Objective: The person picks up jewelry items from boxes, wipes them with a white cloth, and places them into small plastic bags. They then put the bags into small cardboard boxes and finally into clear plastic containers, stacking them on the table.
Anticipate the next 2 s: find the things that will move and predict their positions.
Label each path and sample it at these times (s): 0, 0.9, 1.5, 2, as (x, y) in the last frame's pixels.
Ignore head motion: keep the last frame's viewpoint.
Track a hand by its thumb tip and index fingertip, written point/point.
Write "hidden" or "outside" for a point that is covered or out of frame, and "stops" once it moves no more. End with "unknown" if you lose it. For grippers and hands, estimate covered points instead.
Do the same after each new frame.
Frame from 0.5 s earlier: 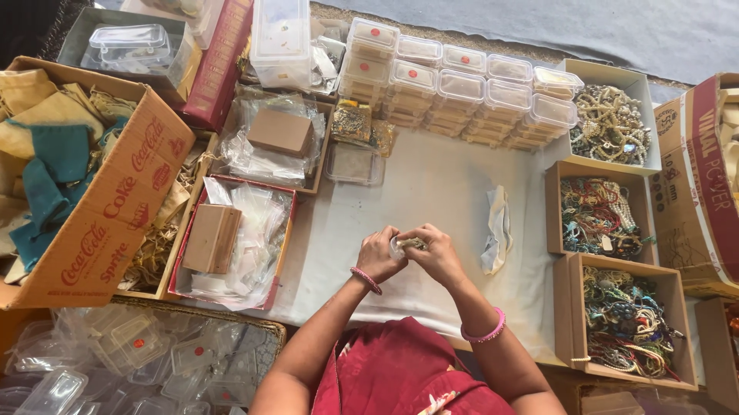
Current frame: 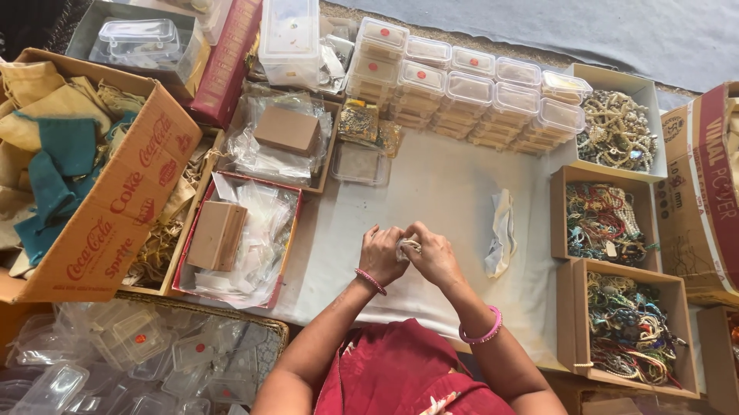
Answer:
left hand: (406, 248)/(403, 237) (410, 251)/(399, 228) (391, 225)/(398, 216) (403, 239)/(403, 230)

